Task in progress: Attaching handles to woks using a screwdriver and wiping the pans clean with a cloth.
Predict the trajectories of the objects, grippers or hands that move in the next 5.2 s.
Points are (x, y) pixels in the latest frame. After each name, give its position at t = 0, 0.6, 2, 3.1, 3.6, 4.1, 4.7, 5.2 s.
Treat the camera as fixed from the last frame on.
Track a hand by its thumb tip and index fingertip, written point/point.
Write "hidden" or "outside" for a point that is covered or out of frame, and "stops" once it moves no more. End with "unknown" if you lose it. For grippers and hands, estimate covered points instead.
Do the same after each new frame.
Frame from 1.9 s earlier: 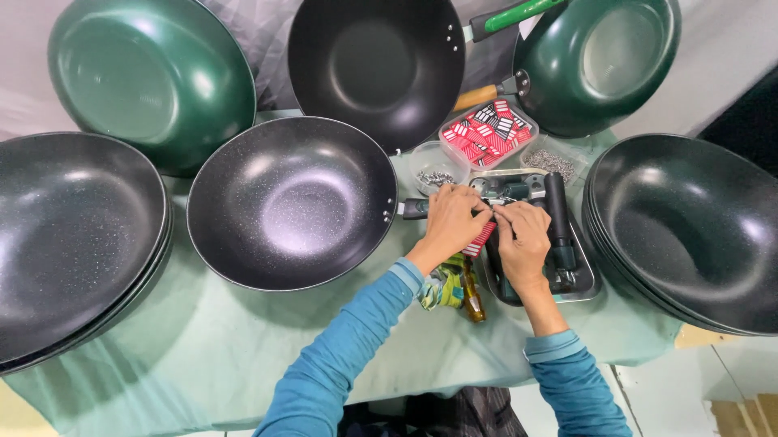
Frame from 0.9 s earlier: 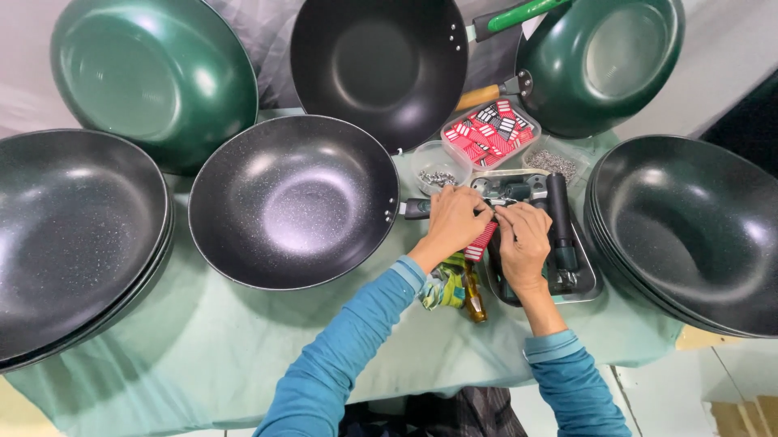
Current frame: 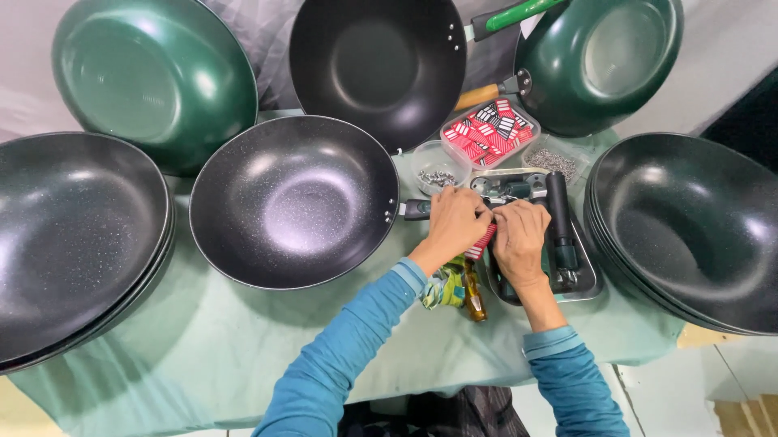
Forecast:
green wok with black handle: (295, 203) (295, 203) (369, 239) (360, 217) (353, 209) (352, 212) (357, 228) (361, 227)
green and yellow patterned cloth: (444, 285) (444, 285) (444, 285) (444, 285) (432, 294) (481, 239) (395, 130) outside
red and white hang tag: (480, 242) hidden (593, 172) (304, 14) (264, 5) (272, 9) outside hidden
left hand: (487, 215)/(480, 221) (489, 213)/(484, 210) (350, 228)/(355, 226) (342, 100)/(331, 114) (318, 94)/(308, 105) (326, 93)/(312, 102) (328, 91)/(321, 128) (343, 98)/(348, 114)
right hand: (499, 211)/(496, 207) (499, 210)/(497, 209) (468, 209)/(469, 181) (479, 156)/(469, 142) (426, 298)/(436, 263) (494, 242)/(490, 229) (443, 142)/(445, 122) outside

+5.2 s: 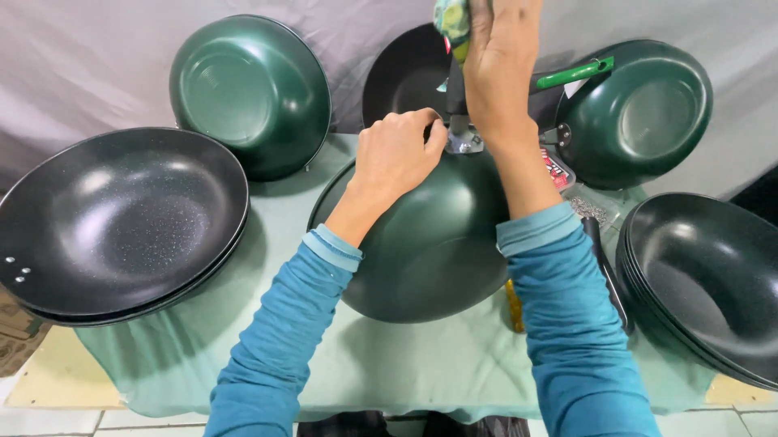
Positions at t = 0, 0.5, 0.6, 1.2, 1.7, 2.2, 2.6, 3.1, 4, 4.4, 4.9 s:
green and yellow patterned cloth: (452, 22) (445, 17) (433, 18) (439, 24) (439, 34) (484, 63) (494, 10) outside (472, 30) outside (458, 79)
red and white hang tag: hidden hidden hidden hidden hidden (479, 24) hidden hidden outside (478, 8) (480, 17)
left hand: (435, 125)/(431, 139) (441, 122)/(432, 140) (440, 123)/(433, 141) (439, 129)/(446, 139) (446, 130)/(446, 142) (450, 133)/(436, 148) (448, 131)/(443, 146) (453, 128)/(447, 144) (443, 131)/(437, 147) (449, 130)/(436, 149) (453, 132)/(434, 152)
right hand: (480, 7)/outside outside/(490, 2) outside outside (485, 4)/outside (468, 74)/(481, 38) (479, 27)/outside outside (469, 41)/(478, 10) outside (467, 67)/(481, 46)

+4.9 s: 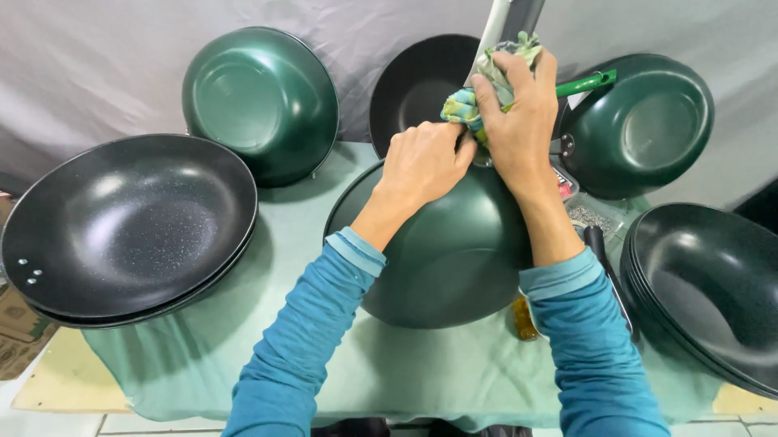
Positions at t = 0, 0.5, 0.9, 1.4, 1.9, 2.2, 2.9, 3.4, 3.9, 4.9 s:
green wok with black handle: (440, 243) (435, 245) (439, 243) (426, 238) (429, 233) (430, 231) (434, 246) (437, 231) (414, 236) (454, 230)
green and yellow patterned cloth: (484, 87) (497, 178) (525, 199) (476, 209) (484, 205) (511, 201) (492, 174) (500, 170) (468, 175) (540, 151)
red and white hang tag: (492, 30) (507, 45) (497, 52) (464, 44) (470, 42) (437, 44) (327, 89) (248, 164) (217, 221) (233, 370)
left hand: (464, 139)/(445, 158) (475, 141)/(465, 151) (470, 140)/(465, 150) (454, 133)/(449, 136) (454, 128)/(450, 133) (433, 130)/(428, 137) (402, 189)/(386, 185) (357, 201)/(361, 209) (348, 222)/(358, 235) (347, 305)/(366, 301)
right hand: (479, 77)/(493, 58) (504, 154)/(507, 153) (533, 187)/(542, 175) (457, 220)/(467, 196) (458, 218)/(457, 195) (515, 193)/(514, 172) (487, 155)/(484, 132) (490, 134)/(483, 125) (428, 183)/(423, 153) (509, 115)/(557, 145)

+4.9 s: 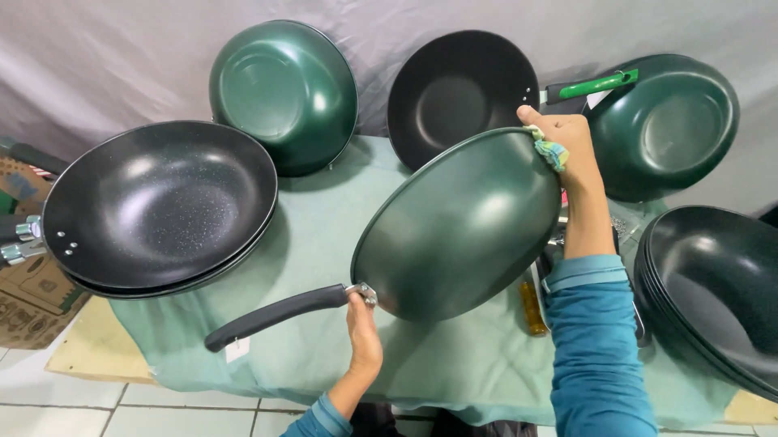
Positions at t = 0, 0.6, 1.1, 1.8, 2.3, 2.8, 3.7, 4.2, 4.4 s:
green wok with black handle: (459, 225) (459, 213) (458, 206) (450, 202) (455, 203) (459, 202) stops
green and yellow patterned cloth: (550, 148) (525, 133) (518, 131) (496, 196) (474, 191) (532, 251) (443, 221) (436, 288) (468, 247)
red and white hang tag: (237, 350) (267, 329) (265, 311) stops
left hand: (351, 295)/(370, 293) (352, 254)/(367, 251) (414, 129)/(409, 144) (409, 123)/(412, 131) stops
right hand: (519, 111)/(566, 142) (502, 99)/(523, 132) (503, 95)/(515, 121) (463, 210)/(465, 187) (428, 198)/(429, 177) (560, 230)/(566, 213) (398, 242)/(389, 226) (404, 311)/(393, 298) (443, 258)/(443, 239)

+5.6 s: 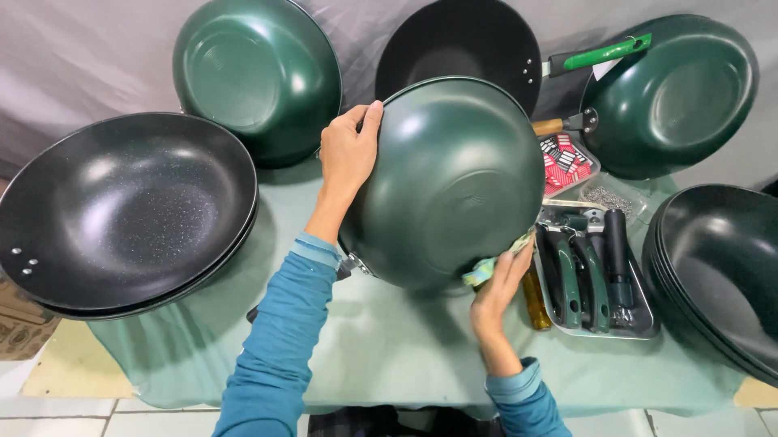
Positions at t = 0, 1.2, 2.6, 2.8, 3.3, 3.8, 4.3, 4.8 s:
green wok with black handle: (444, 185) (456, 184) (456, 196) (451, 192) (448, 189) stops
green and yellow patterned cloth: (496, 263) (439, 247) (464, 130) (495, 108) (497, 124) (504, 172) (519, 192) (496, 161)
left hand: (374, 109)/(379, 116) (394, 113)/(398, 118) (390, 112)/(398, 130) (392, 112)/(390, 146) (387, 114)/(392, 122) (381, 113)/(385, 119) (380, 115)/(384, 120) (377, 118)/(382, 122)
right hand: (507, 255)/(529, 236) (404, 269)/(396, 255) (410, 141)/(410, 118) (469, 96)/(467, 81) (476, 121)/(480, 102) (479, 180)/(484, 145) (501, 193)/(517, 165) (458, 171)/(467, 147)

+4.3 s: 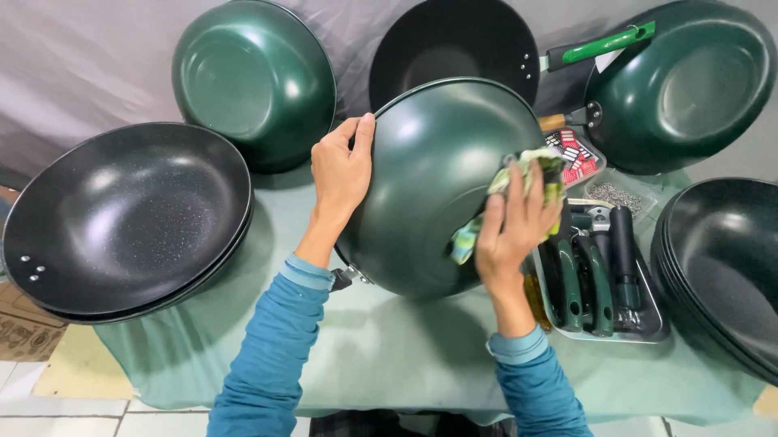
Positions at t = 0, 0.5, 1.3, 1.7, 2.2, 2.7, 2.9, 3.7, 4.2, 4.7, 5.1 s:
green and yellow patterned cloth: (511, 194) (482, 163) (458, 133) (474, 120) (472, 122) (517, 245) (515, 236) (461, 170) (446, 247) (439, 251) (507, 170)
left hand: (366, 119)/(373, 124) (364, 123)/(372, 126) (369, 118)/(371, 143) (371, 118)/(365, 154) (429, 73)/(400, 108) (419, 69)/(390, 100) stops
right hand: (491, 195)/(508, 166) (444, 175)/(453, 150) (404, 142)/(407, 122) (446, 72)/(448, 84) (461, 73)/(456, 74) (544, 228)/(553, 214) (539, 220)/(554, 198) (413, 181)/(413, 156) (411, 273)/(403, 260) (399, 269)/(392, 258) (494, 177)/(499, 148)

